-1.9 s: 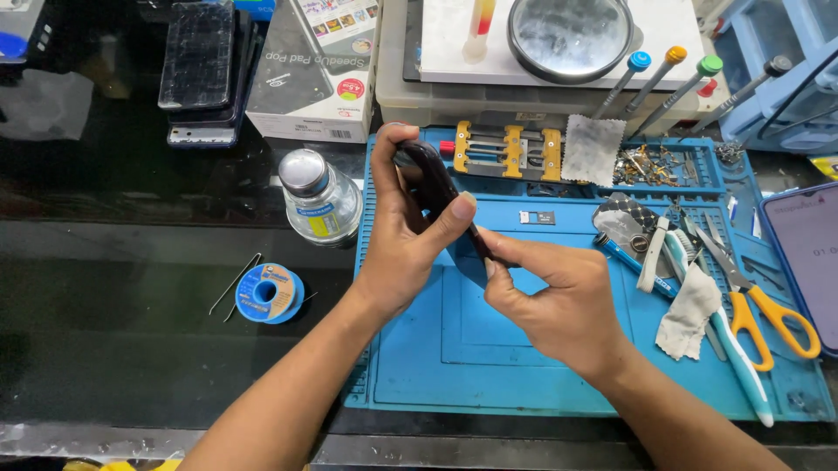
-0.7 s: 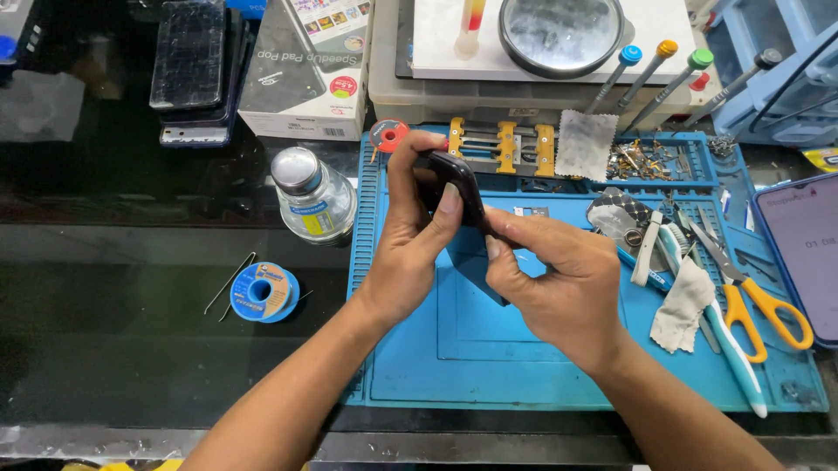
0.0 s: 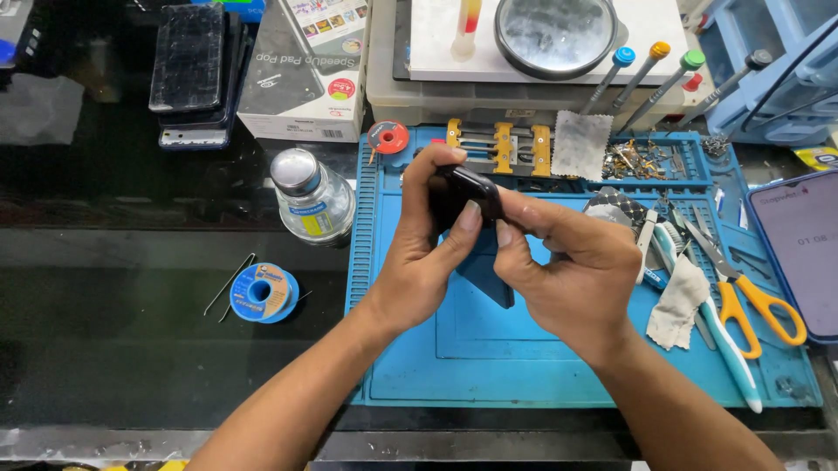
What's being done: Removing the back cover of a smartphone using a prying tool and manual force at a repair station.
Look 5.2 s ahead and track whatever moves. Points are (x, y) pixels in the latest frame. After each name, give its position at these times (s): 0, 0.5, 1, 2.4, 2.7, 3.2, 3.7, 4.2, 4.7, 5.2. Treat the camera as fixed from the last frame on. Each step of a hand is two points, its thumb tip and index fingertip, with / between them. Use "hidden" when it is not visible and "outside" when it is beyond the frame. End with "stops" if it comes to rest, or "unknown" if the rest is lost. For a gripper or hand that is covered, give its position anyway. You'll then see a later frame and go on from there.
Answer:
black smartphone body: (469, 230) (477, 237) (518, 249) (440, 206) (438, 206) (470, 222) (498, 241) (497, 238) (490, 229) (490, 229)
red and black phone back cover: (492, 216) (504, 224) (541, 239) (477, 188) (461, 193) (488, 222) (525, 239) (531, 239) (528, 227) (526, 217)
left hand: (475, 214)/(462, 162) (486, 226)/(474, 176) (540, 277)/(538, 219) (476, 222)/(410, 117) (469, 224)/(421, 129) (510, 278)/(421, 113) (514, 313)/(491, 148) (499, 313)/(503, 159) (498, 294)/(498, 159) (486, 281)/(493, 157)
right hand: (503, 224)/(509, 198) (516, 218)/(518, 196) (558, 214)/(554, 226) (564, 256)/(521, 193) (532, 278)/(497, 212) (509, 289)/(500, 204) (517, 294)/(516, 163) (515, 290)/(523, 172) (508, 283)/(523, 176) (540, 250)/(540, 195)

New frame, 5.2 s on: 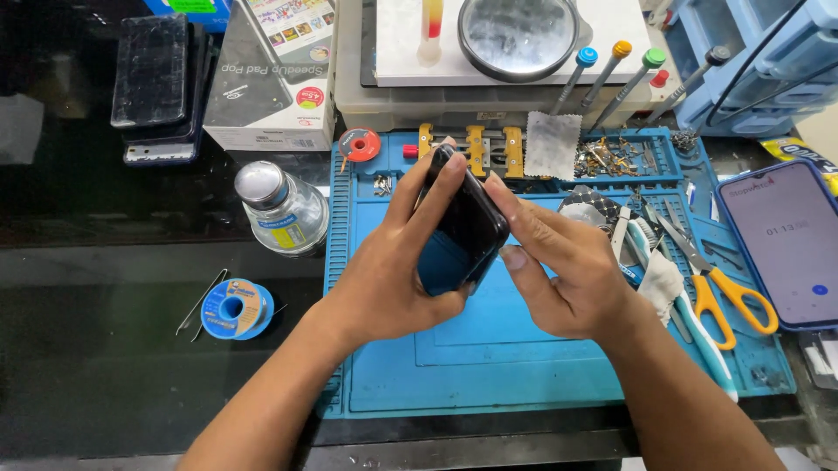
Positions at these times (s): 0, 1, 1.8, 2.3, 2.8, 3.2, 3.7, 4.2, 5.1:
black smartphone body: (461, 233) (464, 223) (423, 233) (426, 233) (439, 247) (399, 231) (406, 223) (501, 211) (504, 344)
red and black phone back cover: (495, 220) (501, 207) (497, 222) (501, 228) (485, 251) (436, 225) (426, 217) (512, 194) (502, 310)
left hand: (461, 285)/(458, 161) (469, 279)/(460, 166) (442, 273)/(410, 143) (440, 257)/(454, 181) (469, 241)/(466, 191) (424, 204)/(454, 186) (435, 223)/(376, 166) (310, 189)/(325, 118) (374, 204)/(375, 142)
right hand: (511, 252)/(506, 198) (524, 233)/(521, 173) (537, 185)/(530, 151) (534, 178)/(530, 140) (486, 220)/(482, 176) (498, 208)/(493, 167) (445, 306)/(459, 225) (533, 287)/(536, 200) (536, 363)/(513, 298)

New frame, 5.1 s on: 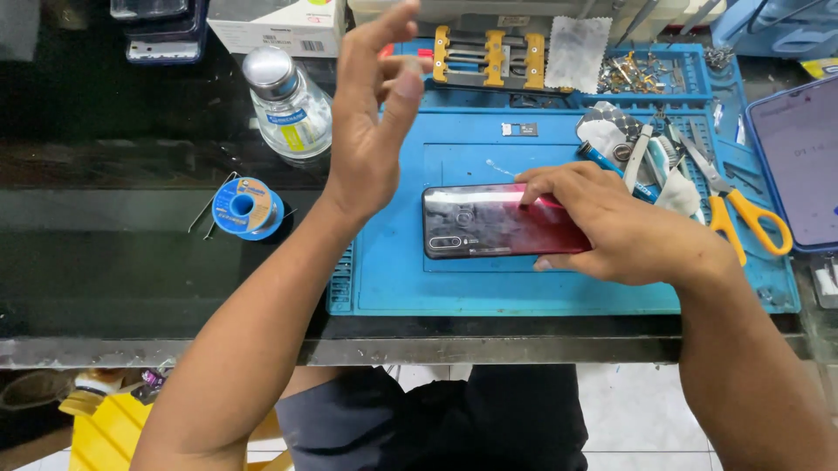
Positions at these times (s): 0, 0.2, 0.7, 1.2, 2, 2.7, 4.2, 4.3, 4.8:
black smartphone body: (511, 254) (510, 253) (511, 242) (503, 211) stops
red and black phone back cover: (511, 220) (510, 221) (513, 211) (526, 172) (515, 150) (515, 147) (519, 176) (520, 186) (517, 191)
left hand: (387, 66)/outside (484, 152)/(496, 107) (441, 263)/(471, 197) (462, 195)/(460, 173) (454, 154)/(450, 144) (446, 144)/(456, 125) (429, 182)/(448, 175) (412, 191)/(450, 180) (413, 198)/(452, 190)
right hand: (542, 272)/(523, 208) (540, 268)/(522, 202) (550, 257)/(520, 196) (580, 192)/(568, 151) (584, 164)/(577, 120) (587, 143)/(570, 107) (686, 84)/(713, 36) (693, 83)/(713, 42) (664, 173)/(661, 167)

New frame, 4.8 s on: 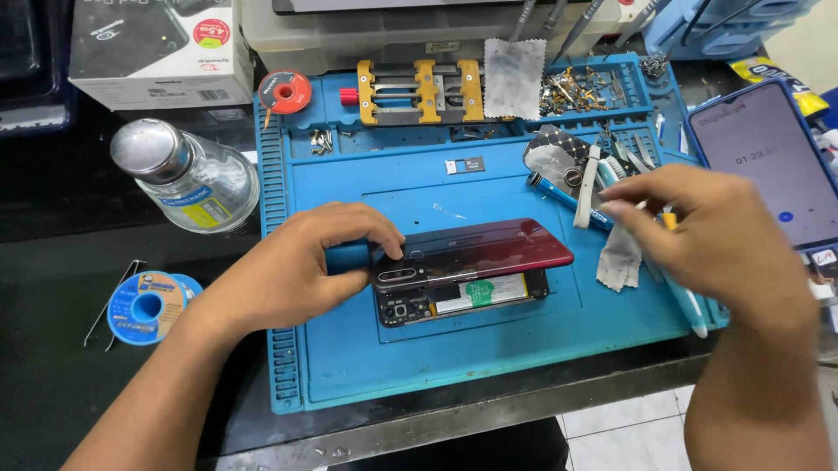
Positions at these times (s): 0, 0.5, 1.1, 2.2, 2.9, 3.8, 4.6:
black smartphone body: (462, 296) (462, 296) (462, 296) (441, 237) stops
red and black phone back cover: (471, 253) (470, 218) (465, 201) (460, 154) (454, 152) (455, 146) (460, 149)
blue precision screwdriver: (571, 201) (577, 186) (502, 314) (468, 250) (507, 140) (453, 163) (414, 161)
left hand: (358, 274)/(400, 261) (377, 245)/(391, 234) (377, 222)/(386, 211) (375, 177)/(395, 149) (381, 177)/(389, 141) stops
right hand: (618, 206)/(614, 197) (574, 206)/(560, 176) (490, 331)/(490, 302) (459, 265)/(455, 231) (491, 154)/(509, 97) (435, 189)/(465, 108) (402, 171)/(404, 118)

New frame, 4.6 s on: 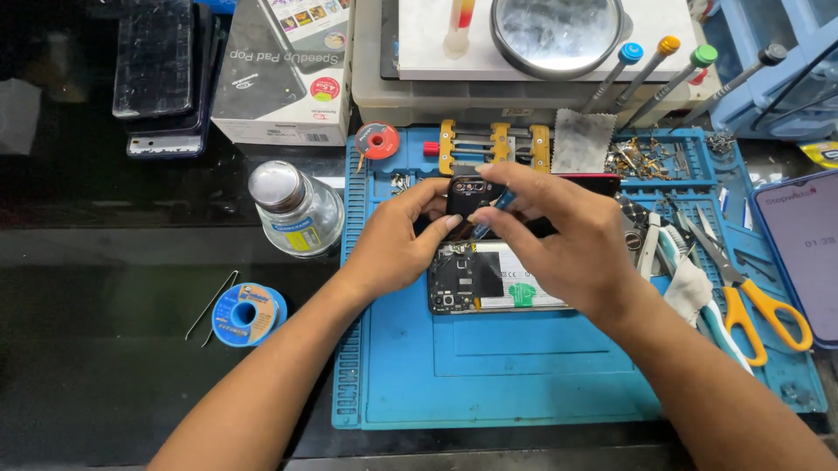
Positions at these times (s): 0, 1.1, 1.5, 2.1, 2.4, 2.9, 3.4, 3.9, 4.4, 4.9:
red and black phone back cover: (530, 203) (530, 207) (531, 208) (530, 209) (529, 208) (530, 208) (531, 208) (530, 206) (515, 199) (513, 201)
blue precision screwdriver: (492, 212) (489, 206) (490, 205) (493, 205) (493, 205) (495, 202) (496, 202) (496, 203) (551, 171) (601, 144)
left hand: (456, 221)/(469, 189) (456, 222)/(469, 189) (456, 221)/(468, 190) (455, 220)/(469, 192) (456, 221)/(469, 189) (456, 221)/(468, 192) (456, 220)/(467, 188) (456, 221)/(467, 189) (450, 215)/(451, 168) (442, 212)/(440, 162)
right hand: (479, 219)/(491, 176) (483, 218)/(477, 173) (493, 211)/(481, 159) (490, 217)/(485, 164) (491, 215)/(487, 160) (496, 210)/(493, 153) (493, 215)/(497, 151) (494, 218)/(499, 158) (540, 184)/(571, 107) (597, 140)/(657, 70)

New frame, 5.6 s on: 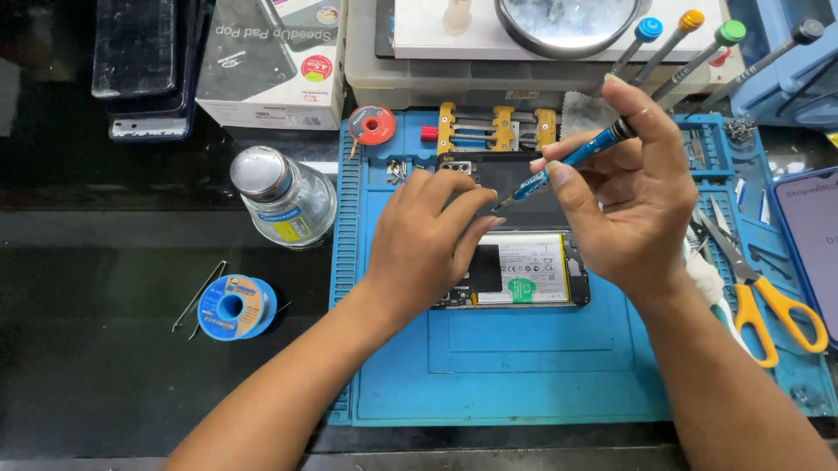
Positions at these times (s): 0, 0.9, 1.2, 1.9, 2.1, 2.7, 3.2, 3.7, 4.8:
blue precision screwdriver: (566, 162) (591, 147) (589, 147) (493, 225) (488, 226) (482, 223) (484, 221) (484, 222) (548, 213)
left hand: (496, 216)/(489, 191) (494, 205)/(482, 206) (497, 204)/(489, 206) (433, 298)/(411, 255) (422, 301)/(417, 254) (421, 303)/(417, 255) (421, 304)/(417, 256) (423, 304)/(416, 256) (429, 329)/(421, 247)
right hand: (557, 165)/(609, 88) (583, 145)/(647, 71) (581, 144)/(645, 70) (480, 246)/(473, 230) (485, 237)/(471, 225) (482, 238)/(469, 227) (480, 238)/(467, 233) (479, 239)/(467, 232) (520, 231)/(502, 206)

